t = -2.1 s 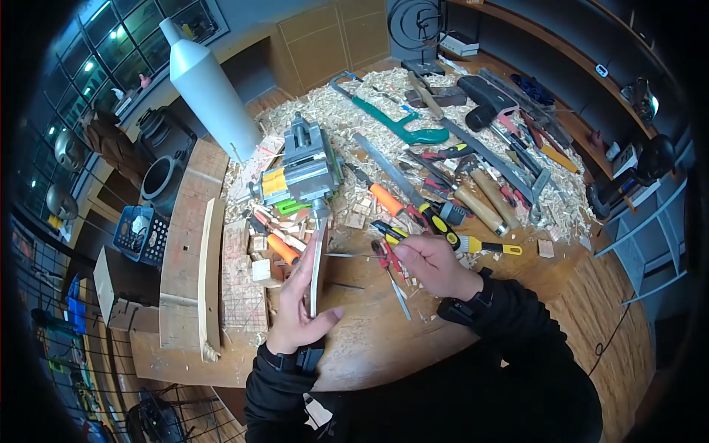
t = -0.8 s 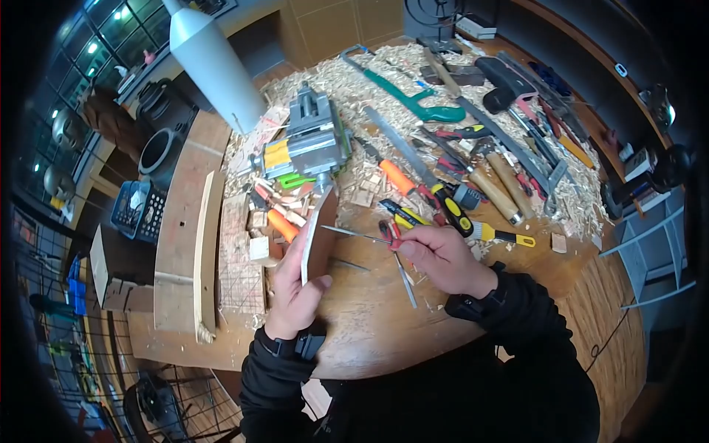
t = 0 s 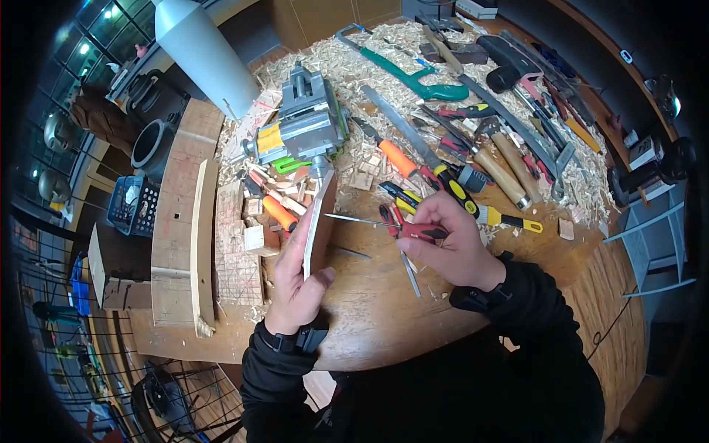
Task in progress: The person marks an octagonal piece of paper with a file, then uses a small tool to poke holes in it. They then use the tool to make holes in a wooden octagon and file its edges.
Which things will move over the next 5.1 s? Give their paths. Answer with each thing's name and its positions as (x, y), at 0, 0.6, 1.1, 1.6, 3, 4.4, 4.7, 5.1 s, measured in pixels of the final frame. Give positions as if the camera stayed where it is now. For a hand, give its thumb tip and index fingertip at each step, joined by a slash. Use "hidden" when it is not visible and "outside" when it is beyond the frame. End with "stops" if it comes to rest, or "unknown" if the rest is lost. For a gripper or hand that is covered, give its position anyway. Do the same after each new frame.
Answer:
left hand: (326, 279)/(316, 212) (327, 280)/(316, 213) (328, 278)/(317, 211) (326, 277)/(315, 210) (322, 262)/(305, 210) (327, 273)/(320, 215) stops

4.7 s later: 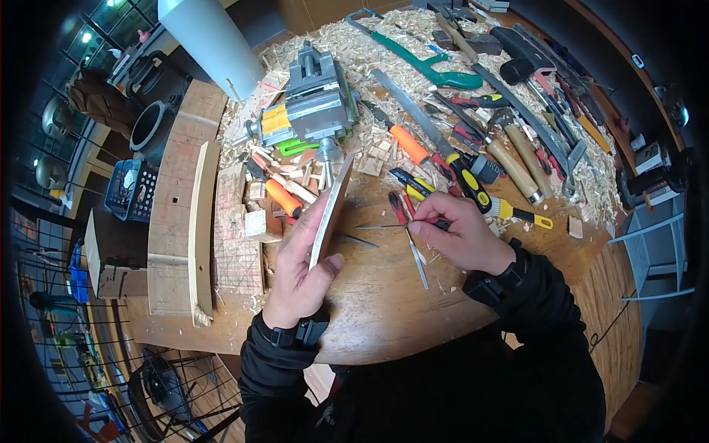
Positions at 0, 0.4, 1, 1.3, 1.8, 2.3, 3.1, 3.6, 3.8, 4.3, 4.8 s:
octagonal wooden board with white paper face: (331, 210) (334, 212) (372, 236) (376, 239) stops
needle file with red and black handle: (404, 226) (404, 226) (418, 222) (427, 225) (428, 225) (430, 225) (432, 226) stops
left hand: (333, 264)/(328, 199) (334, 265)/(331, 199) (366, 281)/(366, 217) (368, 287)/(371, 223) (369, 287)/(371, 224) (371, 290)/(373, 227) stops

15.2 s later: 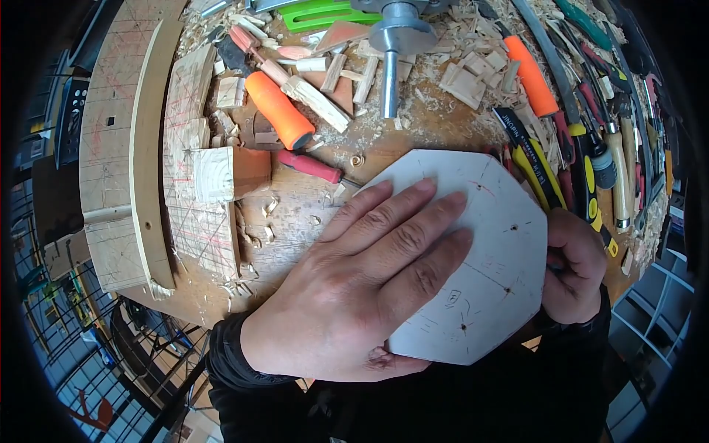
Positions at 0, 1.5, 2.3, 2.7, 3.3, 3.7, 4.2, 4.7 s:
octagonal wooden board with white paper face: (459, 257) (450, 256) (450, 253) (450, 256) (374, 175) (356, 170) (353, 179) (357, 208)
needle file with red and black handle: hidden hidden hidden hidden (539, 219) (594, 241) (626, 267) (617, 339)
left hand: (442, 357)/(458, 242) (445, 359)/(457, 242) (446, 355)/(457, 244) (437, 356)/(459, 242) (363, 276)/(370, 195) (277, 212)/(326, 144) (268, 231)/(312, 149) (266, 259)/(315, 173)
right hand: (517, 263)/(529, 241) (519, 263)/(530, 241) (521, 257)/(531, 240) (523, 257)/(529, 240) (552, 241)/(553, 226) (596, 270)/(606, 256) (619, 295)/(632, 279) (609, 350)/(623, 335)

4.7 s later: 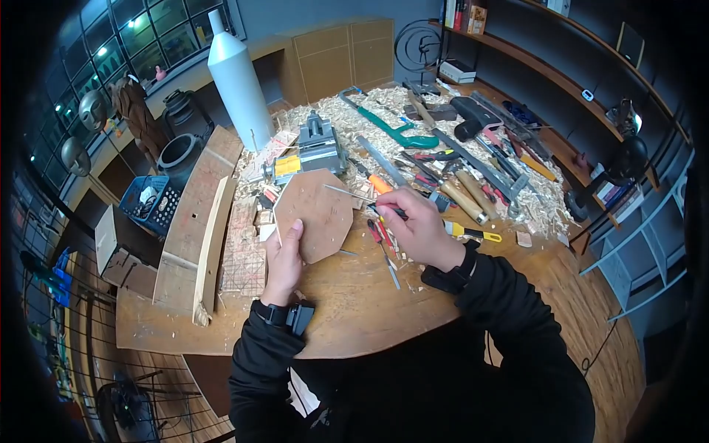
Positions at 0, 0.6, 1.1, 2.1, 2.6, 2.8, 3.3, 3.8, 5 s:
octagonal wooden board with white paper face: (314, 216) (321, 215) (322, 227) (322, 230) stops
needle file with red and black handle: (368, 200) (379, 196) (373, 207) (375, 220) (373, 210) (376, 205) (373, 206) (370, 208) (366, 208)
left hand: (295, 222)/(305, 214) (314, 229)/(319, 217) (318, 247)/(319, 208) unknown
right hand: (382, 209)/(383, 204) (388, 199)/(390, 199) (380, 209)/(384, 214) (386, 224)/(385, 213) (386, 217)/(385, 204) (385, 208)/(386, 194) (380, 211)/(380, 191) (381, 214)/(377, 200) (386, 213)/(381, 203)

